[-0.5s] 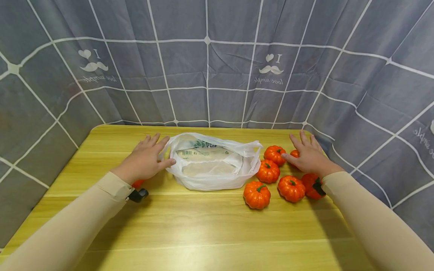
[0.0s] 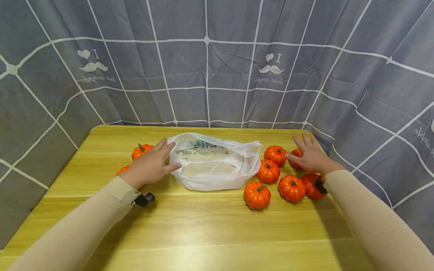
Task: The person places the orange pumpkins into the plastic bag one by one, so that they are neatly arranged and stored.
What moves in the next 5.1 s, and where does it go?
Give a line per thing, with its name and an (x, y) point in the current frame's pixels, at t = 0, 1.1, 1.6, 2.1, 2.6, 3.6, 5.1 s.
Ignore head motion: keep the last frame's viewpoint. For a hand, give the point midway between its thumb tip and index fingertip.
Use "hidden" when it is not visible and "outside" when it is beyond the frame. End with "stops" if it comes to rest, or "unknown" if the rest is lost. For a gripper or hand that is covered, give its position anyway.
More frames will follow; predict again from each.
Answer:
small orange pumpkin: (313, 186) (313, 186) (313, 186) (313, 186) (314, 185) (311, 165) (242, 145)
right hand: (287, 146) (307, 155) (312, 172) (311, 183) (311, 183) (308, 164) (238, 144)

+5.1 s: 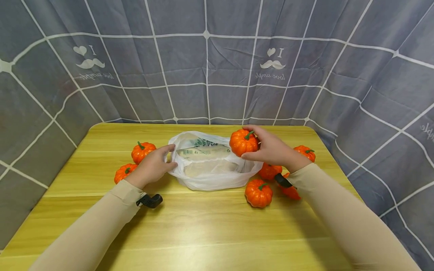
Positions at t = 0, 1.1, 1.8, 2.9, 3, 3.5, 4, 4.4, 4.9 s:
small orange pumpkin: (243, 143) (200, 151) (193, 152) stops
right hand: (239, 142) (197, 150) (191, 151) (188, 153) (188, 153) (193, 150) (209, 143) (215, 142) (249, 127)

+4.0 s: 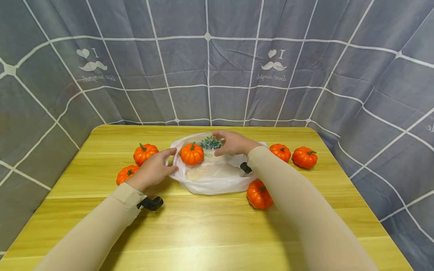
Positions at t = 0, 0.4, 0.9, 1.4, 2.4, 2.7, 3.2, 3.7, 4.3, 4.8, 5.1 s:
small orange pumpkin: (304, 157) (304, 157) (304, 157) (304, 157) (304, 157) (307, 157) (307, 157) (308, 155) (309, 152) (306, 141) (298, 135)
right hand: (210, 144) (216, 143) (250, 128) (287, 135) (302, 152) stops

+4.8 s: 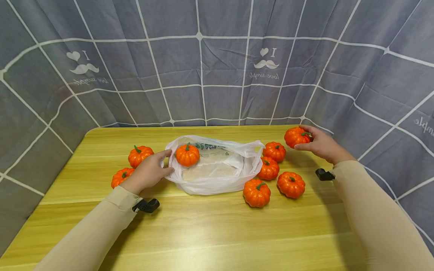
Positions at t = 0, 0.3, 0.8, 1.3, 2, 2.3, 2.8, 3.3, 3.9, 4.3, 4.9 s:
small orange pumpkin: (298, 138) (289, 132) (265, 128) (231, 137) (210, 153) stops
right hand: (294, 136) (286, 130) (262, 126) (227, 135) (206, 152) (206, 156) (205, 154) (206, 153) stops

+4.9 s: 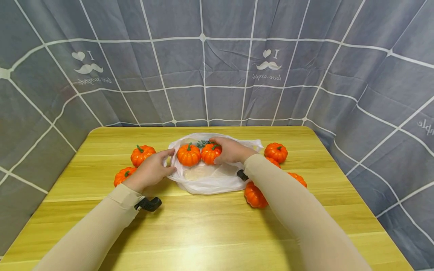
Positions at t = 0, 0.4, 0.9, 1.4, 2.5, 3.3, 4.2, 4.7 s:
right hand: (209, 151) (212, 144) (231, 130) (263, 127) (276, 149) (275, 152) (275, 152) (280, 146)

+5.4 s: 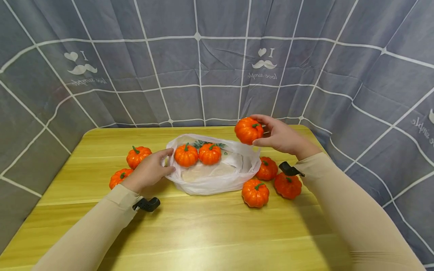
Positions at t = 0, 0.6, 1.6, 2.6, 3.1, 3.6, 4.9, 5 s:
small orange pumpkin: (249, 131) (222, 151) (232, 150) stops
right hand: (249, 130) (222, 150) (230, 149) (233, 149) stops

